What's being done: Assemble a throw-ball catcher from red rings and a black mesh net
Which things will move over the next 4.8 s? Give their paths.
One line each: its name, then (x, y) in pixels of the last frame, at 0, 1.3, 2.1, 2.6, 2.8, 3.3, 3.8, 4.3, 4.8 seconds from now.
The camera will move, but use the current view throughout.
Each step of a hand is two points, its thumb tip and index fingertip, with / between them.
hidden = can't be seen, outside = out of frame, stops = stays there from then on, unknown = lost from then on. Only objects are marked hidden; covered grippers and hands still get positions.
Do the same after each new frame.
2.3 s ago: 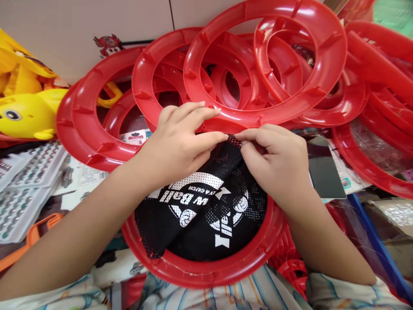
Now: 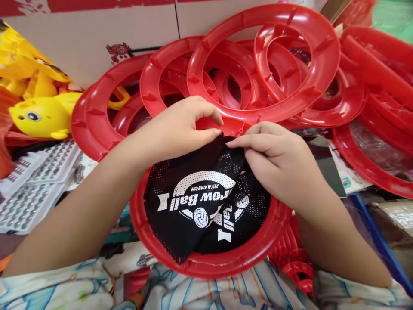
red plastic ring: (210, 197) (204, 195) (201, 198) (202, 198) (202, 199) (202, 200) (201, 200) (200, 197) (199, 196)
black mesh net with white logo: (192, 191) (191, 192) (186, 197) (190, 196) (189, 196) (187, 197) (186, 196) (180, 196) (193, 197)
left hand: (217, 130)/(220, 127) (211, 125)/(208, 131) (196, 131)/(194, 136) (221, 134)/(220, 137) (219, 132)/(215, 137) (213, 133)/(210, 138) (209, 132)/(208, 136) (187, 129)/(186, 133) (204, 125)/(207, 133)
right hand: (251, 145)/(226, 145) (237, 140)/(219, 132) (227, 151)/(216, 147) (239, 143)/(228, 142) (238, 141)/(226, 140) (230, 142)/(222, 141) (240, 147)/(229, 143) (221, 172)/(223, 170) (237, 157)/(214, 138)

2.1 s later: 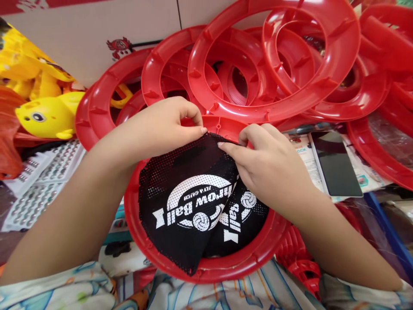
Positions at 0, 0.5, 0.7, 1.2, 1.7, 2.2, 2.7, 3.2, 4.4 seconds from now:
black mesh net with white logo: (192, 198) (196, 197) (194, 197) (192, 198) (191, 198) (185, 197) (198, 199) stops
left hand: (200, 129)/(199, 135) (227, 132)/(226, 135) (225, 129)/(221, 134) (219, 131)/(216, 136) (214, 129)/(213, 134) (191, 127)/(191, 131) (209, 122)/(212, 131) (216, 125)/(208, 130) (209, 125)/(205, 130)
right hand: (234, 150)/(221, 146) (247, 141)/(235, 139) (246, 139)/(233, 138) (237, 140)/(228, 139) (248, 145)/(236, 141) (227, 171)/(229, 169) (245, 156)/(220, 137) (231, 145)/(219, 140) (240, 137)/(237, 119)

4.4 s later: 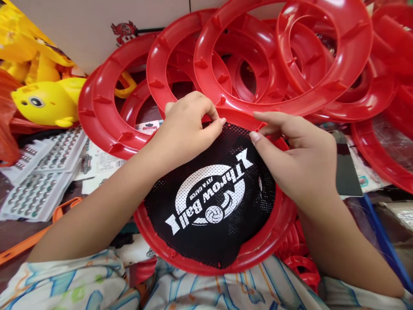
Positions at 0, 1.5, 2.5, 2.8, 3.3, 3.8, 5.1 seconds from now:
left hand: (220, 119)/(214, 124) (217, 118)/(209, 124) (235, 136)/(234, 134) (235, 129)/(233, 134) (232, 115)/(228, 124) (231, 113)/(223, 118) (238, 141)/(247, 142)
right hand: (253, 133)/(250, 114) (259, 172)/(256, 174) (267, 167)/(241, 161) (254, 164)/(248, 159) (250, 155)/(240, 141) (251, 152)/(243, 137) (267, 143)/(267, 124)

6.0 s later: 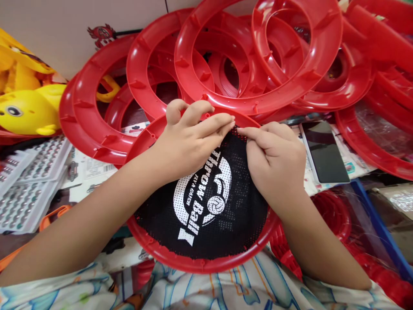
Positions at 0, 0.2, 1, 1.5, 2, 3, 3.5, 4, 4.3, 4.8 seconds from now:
red plastic ring: (205, 190) (205, 190) (204, 191) (206, 189) (204, 194) (210, 194) (191, 185) (193, 198) (192, 198) (191, 192)
black mesh net with white logo: (202, 191) (202, 191) (202, 192) (204, 190) (200, 195) (207, 196) (187, 189) (186, 199) (186, 199) (186, 193)
left hand: (218, 137)/(234, 128) (218, 137)/(236, 128) (233, 130)/(226, 134) (233, 122)/(227, 129) (238, 127)/(237, 125) (246, 130)/(238, 133) (194, 111)/(186, 112) (182, 125)/(180, 123) (201, 131)/(193, 132) (197, 127)/(192, 124)
right hand: (252, 135)/(235, 128) (251, 134)/(235, 126) (244, 136)/(235, 132) (244, 135)/(234, 134) (252, 141)/(259, 116) (258, 140)/(271, 118) (240, 184)/(249, 177) (221, 151)/(227, 153) (214, 150)/(220, 151) (218, 138)/(222, 143)

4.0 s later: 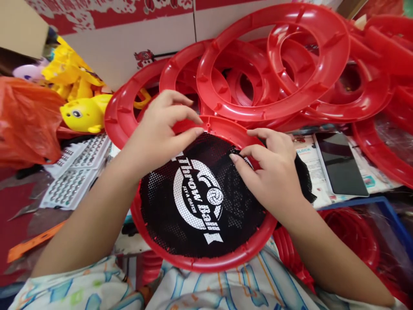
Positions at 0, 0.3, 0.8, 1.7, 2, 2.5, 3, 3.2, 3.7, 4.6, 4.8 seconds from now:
left hand: (203, 130)/(201, 129) (218, 136)/(211, 137) (215, 133)/(211, 130) (213, 120)/(205, 125) (210, 122)/(203, 126) (211, 124)/(206, 128) (211, 124)/(205, 128) (209, 124)/(203, 130) (196, 121)/(195, 123) (227, 129)/(218, 133) (225, 125)/(215, 129)
right hand: (234, 154)/(239, 157) (228, 153)/(233, 155) (232, 142)/(235, 147) (238, 136)/(241, 144) (237, 137)/(240, 143) (240, 132)/(242, 141) (236, 133)/(240, 143) (240, 139)/(244, 143) (236, 172)/(242, 164) (245, 144)/(246, 149) (244, 139)/(247, 144)

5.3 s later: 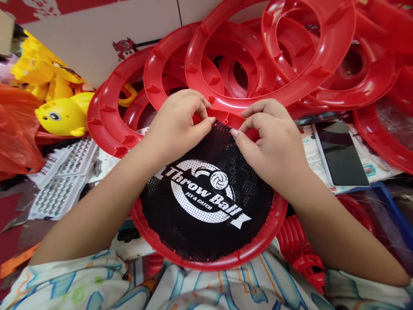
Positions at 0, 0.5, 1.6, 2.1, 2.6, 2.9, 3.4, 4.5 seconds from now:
left hand: (213, 116)/(204, 123) (213, 127)/(216, 128) (217, 121)/(212, 125) (214, 122)/(211, 126) (215, 119)/(212, 124) (214, 121)/(210, 126) stops
right hand: (235, 130)/(240, 136) (245, 154)/(248, 149) (250, 137)/(253, 143) (250, 136)/(256, 146) (249, 130)/(253, 141) (245, 136)/(250, 144) (253, 153)/(255, 156) (251, 147)/(255, 153)

